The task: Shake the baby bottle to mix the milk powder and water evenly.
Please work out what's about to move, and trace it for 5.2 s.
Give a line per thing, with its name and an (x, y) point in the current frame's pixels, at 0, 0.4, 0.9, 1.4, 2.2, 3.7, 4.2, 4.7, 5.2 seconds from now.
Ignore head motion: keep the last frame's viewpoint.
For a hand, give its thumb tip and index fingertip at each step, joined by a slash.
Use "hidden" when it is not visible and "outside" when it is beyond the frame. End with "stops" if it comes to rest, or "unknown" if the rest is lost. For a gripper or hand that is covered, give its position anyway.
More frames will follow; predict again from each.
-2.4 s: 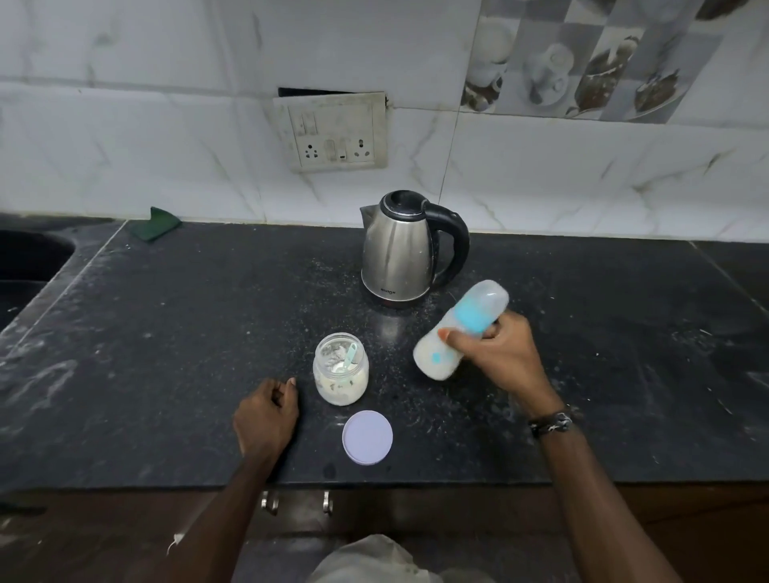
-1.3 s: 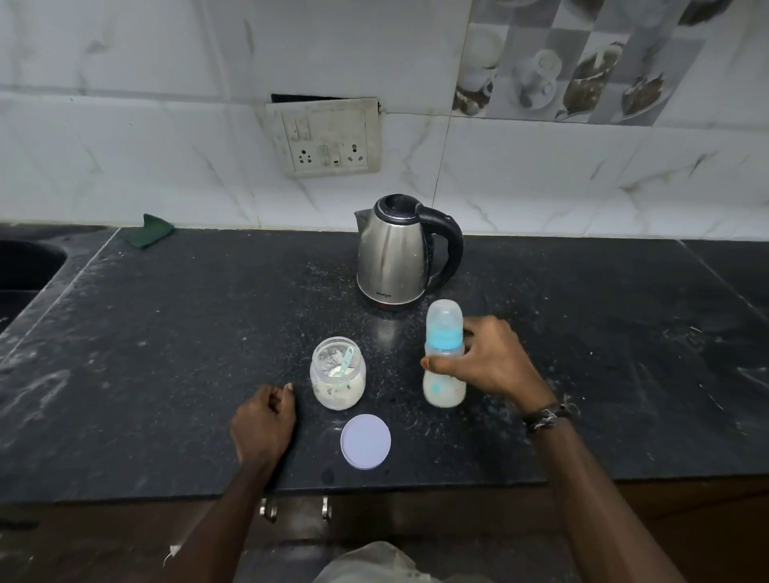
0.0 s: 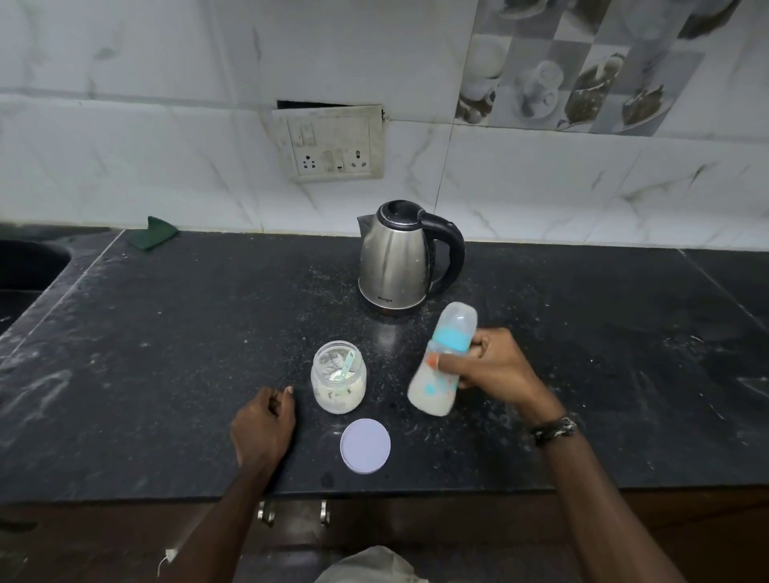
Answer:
baby bottle with blue collar: (442, 359) (440, 358) (471, 334) (490, 327) (492, 322) (452, 350) (444, 356) (458, 346) (449, 350)
right hand: (430, 361)/(441, 351) (423, 357)/(434, 350) (462, 324)/(460, 330) (486, 316)/(479, 320) (485, 313)/(478, 315) (455, 341)/(448, 332) (438, 351)/(442, 339) (445, 348)/(456, 330) (435, 351)/(446, 337)

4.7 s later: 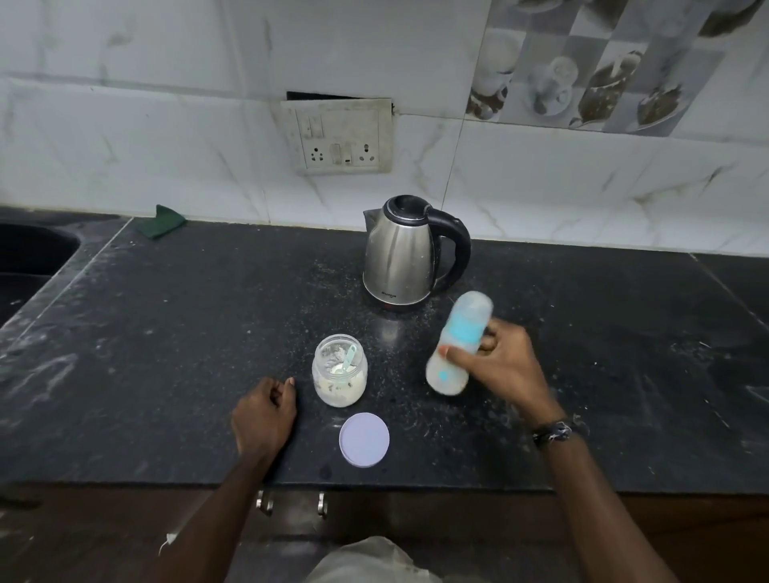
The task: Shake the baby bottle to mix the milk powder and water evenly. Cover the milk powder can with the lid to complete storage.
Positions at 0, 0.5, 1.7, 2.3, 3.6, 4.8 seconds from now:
baby bottle with blue collar: (459, 344) (450, 347) (416, 312) stops
round lavender lid: (364, 439) (364, 439) (364, 439) (364, 439) (398, 377) (333, 363)
left hand: (287, 381)/(282, 402) (287, 382)/(281, 402) (287, 381)/(283, 400) (288, 380)/(284, 400) (371, 405)/(334, 350) (369, 406)/(328, 358)
right hand: (446, 345)/(458, 328) (436, 348)/(448, 335) (401, 320)/(427, 303) (404, 341)/(441, 318) (383, 401)/(382, 360) (341, 380)/(315, 351)

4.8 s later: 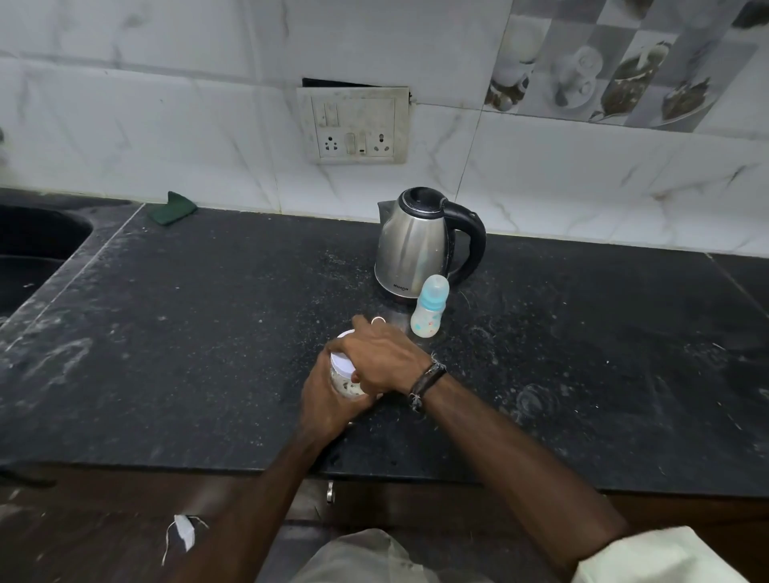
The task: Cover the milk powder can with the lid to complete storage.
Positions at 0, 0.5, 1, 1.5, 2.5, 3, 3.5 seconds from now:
clear milk powder jar: (347, 376) (346, 379) (357, 373) (353, 378) (350, 376) (355, 370) (374, 323)
round lavender lid: (346, 355) (351, 354) (356, 354) (347, 350) (352, 353) (355, 349) (374, 304)
left hand: (381, 399)/(340, 350) (383, 383)/(346, 348) (383, 398)/(346, 347) (382, 398)/(347, 350) (380, 398)/(338, 345) (380, 398)/(339, 355) (391, 349)/(356, 309)
right hand: (355, 372)/(329, 343) (322, 334)/(353, 337) (345, 337)/(370, 325) (332, 358)/(361, 338) (338, 371)/(364, 327) (401, 354)/(399, 387) (399, 367)/(406, 390)

